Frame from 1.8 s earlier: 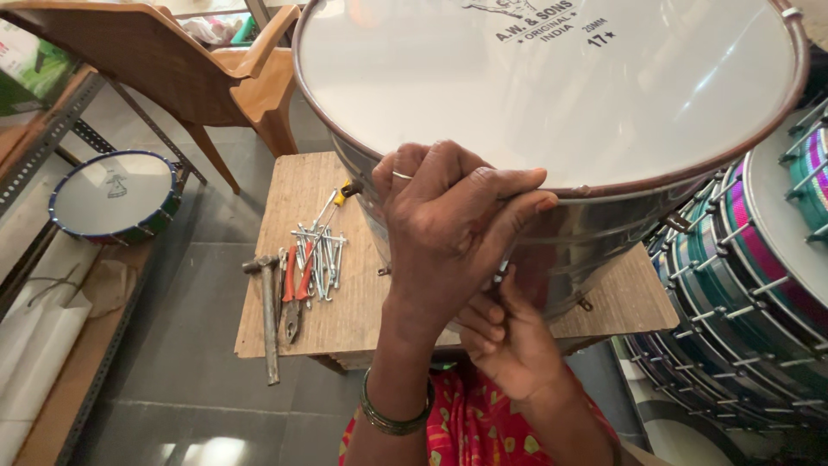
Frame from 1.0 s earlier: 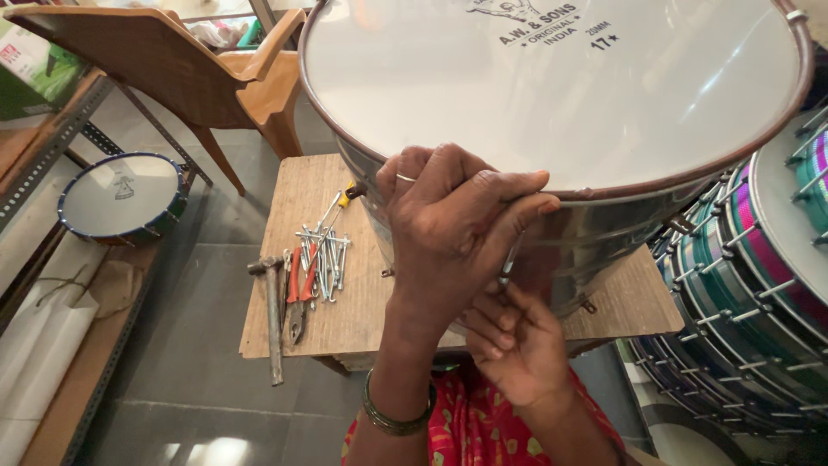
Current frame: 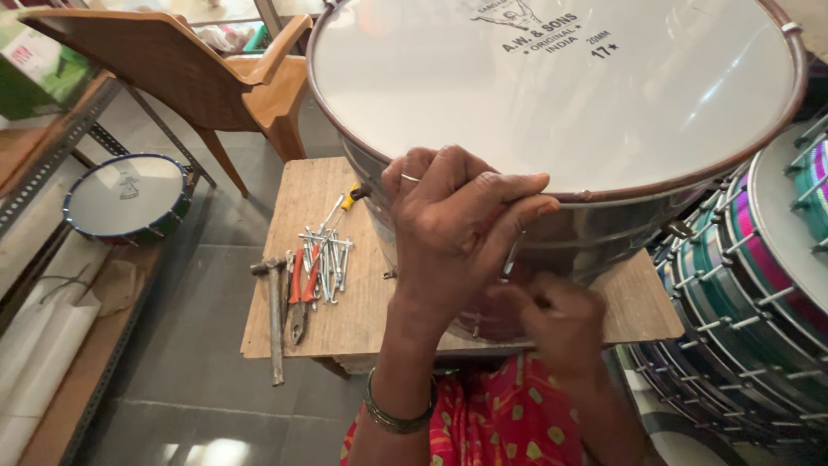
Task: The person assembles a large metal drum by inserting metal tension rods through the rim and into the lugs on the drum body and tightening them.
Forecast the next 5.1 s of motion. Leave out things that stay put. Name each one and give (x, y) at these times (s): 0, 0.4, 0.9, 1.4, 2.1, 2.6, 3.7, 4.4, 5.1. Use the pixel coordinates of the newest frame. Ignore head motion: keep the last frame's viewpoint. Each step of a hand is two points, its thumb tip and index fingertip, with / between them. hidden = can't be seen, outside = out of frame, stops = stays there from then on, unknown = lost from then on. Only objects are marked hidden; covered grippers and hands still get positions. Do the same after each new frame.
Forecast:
right hand: (500, 293)/(523, 302) (500, 294)/(518, 299) (528, 276)/(547, 293) (548, 269)/(569, 290) (493, 295)/(508, 293) (510, 286)/(535, 301) (518, 280)/(505, 300) (519, 272)/(502, 285) (519, 274)/(516, 295)

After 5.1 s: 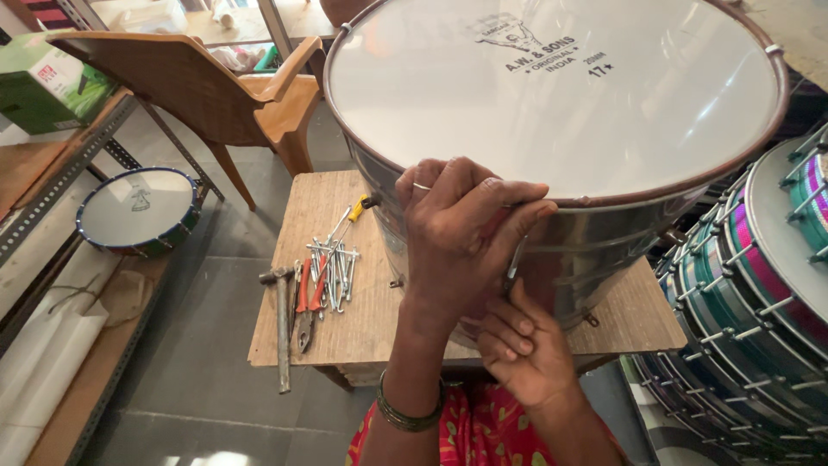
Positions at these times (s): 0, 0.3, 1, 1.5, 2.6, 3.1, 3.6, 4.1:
hooked metal tension rod: (519, 252) (519, 253) (517, 263) (516, 264) (518, 276) (516, 260) stops
left hand: (553, 207)/(534, 189) (553, 208)/(535, 190) (551, 214)/(535, 189) (549, 213)/(534, 192) (556, 220)/(546, 198) (322, 248)/(312, 240) (342, 311)/(326, 314) (316, 298)/(312, 305)
right hand: (522, 279)/(519, 299) (522, 278)/(508, 291) (524, 278)/(514, 295) (523, 280)/(508, 293) (527, 281)/(507, 294) (523, 306)/(509, 322) (498, 330)/(485, 344) (490, 332)/(476, 346)

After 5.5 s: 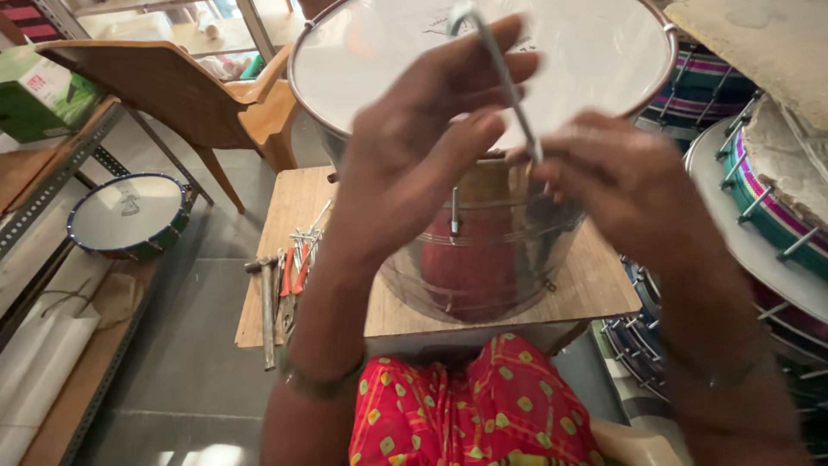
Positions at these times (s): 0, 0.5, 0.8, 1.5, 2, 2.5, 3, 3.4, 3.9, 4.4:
large steel drum with white head: (481, 142) (481, 142) (481, 142) (497, 133) (495, 133) (510, 138) (484, 137) (498, 138) (489, 140) (489, 140)
hooked metal tension rod: (502, 78) (526, 45) (516, 40) outside outside outside outside (738, 82) outside (478, 51)
left hand: (487, 121)/(489, 43) (556, 58)/(521, 73) (543, 75)/(532, 60) (540, 143)/(519, 131) (516, 144)/(500, 142) (510, 152)/(484, 161) (356, 122)/(365, 142) (345, 102)/(358, 131) (409, 69)/(407, 65) (487, 62)/(506, 35)
right hand: (545, 170)/(528, 157) (554, 121)/(568, 99) (568, 102)/(565, 93) outside (720, 2)/(687, 20) (755, 23)/(725, 38) (728, 83)/(684, 103) (740, 136)/(681, 158) (663, 1)/(635, 30) (533, 104)/(534, 119)

